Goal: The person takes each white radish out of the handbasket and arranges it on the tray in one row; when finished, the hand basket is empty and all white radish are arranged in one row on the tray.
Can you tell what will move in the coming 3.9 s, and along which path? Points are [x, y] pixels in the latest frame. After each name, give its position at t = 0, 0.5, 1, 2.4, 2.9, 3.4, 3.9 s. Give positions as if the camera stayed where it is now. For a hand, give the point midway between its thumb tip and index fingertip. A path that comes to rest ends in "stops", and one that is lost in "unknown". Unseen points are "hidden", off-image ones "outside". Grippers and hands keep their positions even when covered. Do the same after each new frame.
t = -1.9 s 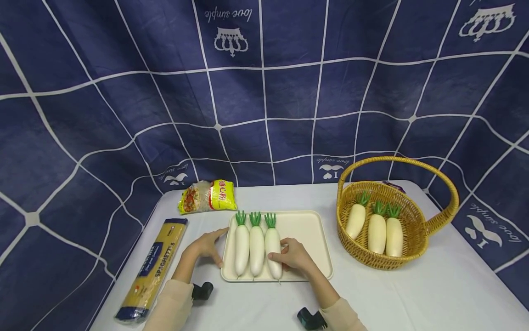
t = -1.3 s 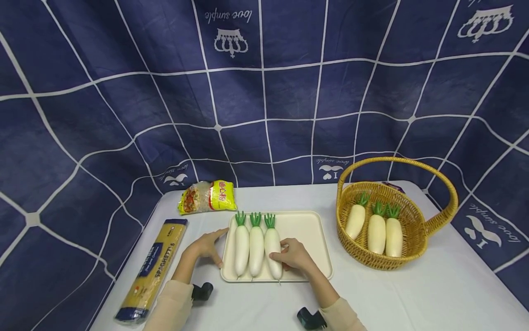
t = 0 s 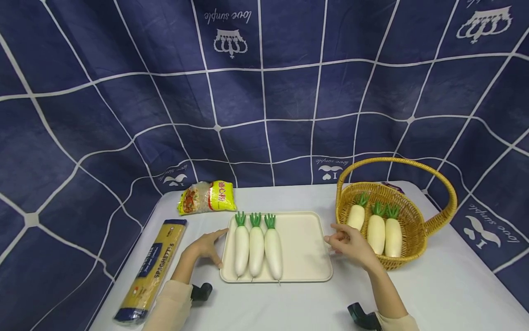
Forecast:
right hand: [327, 235] [365, 223] [388, 221] [394, 234] [391, 237] [391, 235] [400, 222]

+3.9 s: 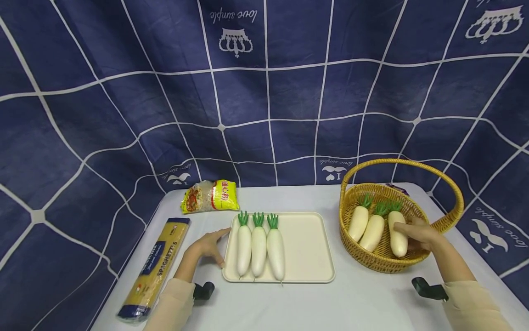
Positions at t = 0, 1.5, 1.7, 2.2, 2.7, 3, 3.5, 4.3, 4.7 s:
cream-white radish with green top: [398, 233] [372, 231] [365, 233] [347, 235] [328, 237] [317, 240] [304, 244] [302, 250] [300, 251]
right hand: [405, 225] [376, 223] [369, 224] [349, 225] [329, 228] [318, 231] [305, 239] [301, 245] [300, 246]

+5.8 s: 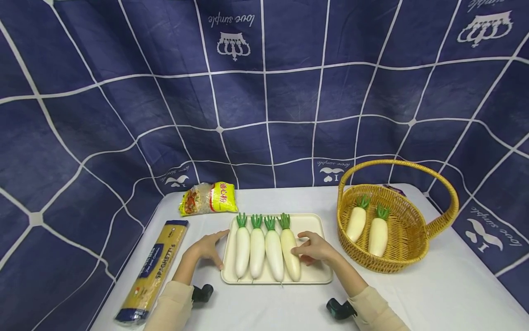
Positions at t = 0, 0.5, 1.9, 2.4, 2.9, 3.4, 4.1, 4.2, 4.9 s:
right hand: [294, 247] [311, 237] [378, 206] [382, 219] [379, 222] [375, 218] [377, 218] [377, 218] [376, 204]

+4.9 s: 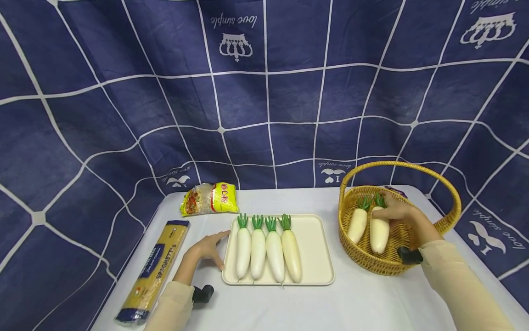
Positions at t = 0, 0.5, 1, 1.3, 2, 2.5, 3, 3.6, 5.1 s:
cream-white radish with green top: [379, 228] [377, 229] [378, 238] [374, 243] [359, 250] [341, 251] [324, 247] [314, 245] [305, 246]
right hand: [377, 206] [375, 202] [372, 207] [368, 211] [350, 219] [332, 219] [316, 218] [307, 218] [298, 225]

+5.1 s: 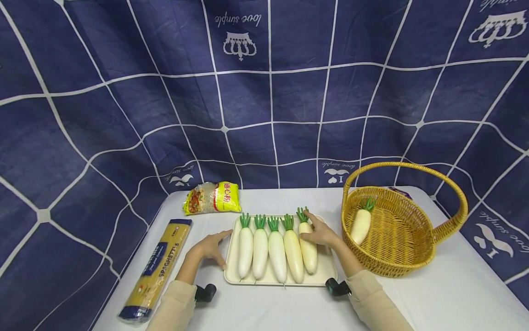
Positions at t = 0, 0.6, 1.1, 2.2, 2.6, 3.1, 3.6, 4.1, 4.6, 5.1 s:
right hand: [301, 226] [306, 229] [324, 220] [369, 200] [367, 205] [364, 210] [363, 215] [359, 217] stops

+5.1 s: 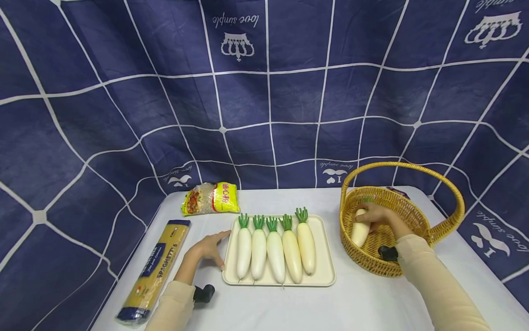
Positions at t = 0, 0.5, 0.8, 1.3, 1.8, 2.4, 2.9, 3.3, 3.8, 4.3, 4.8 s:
cream-white radish with green top: [360, 226] [361, 222] [362, 218] [364, 216] [364, 215] [358, 219] [360, 225] [354, 237] [335, 239] [319, 237] [317, 238]
right hand: [356, 217] [356, 208] [358, 203] [360, 198] [365, 194] [360, 198] [363, 202] [353, 212] [332, 216] [315, 219] [312, 221]

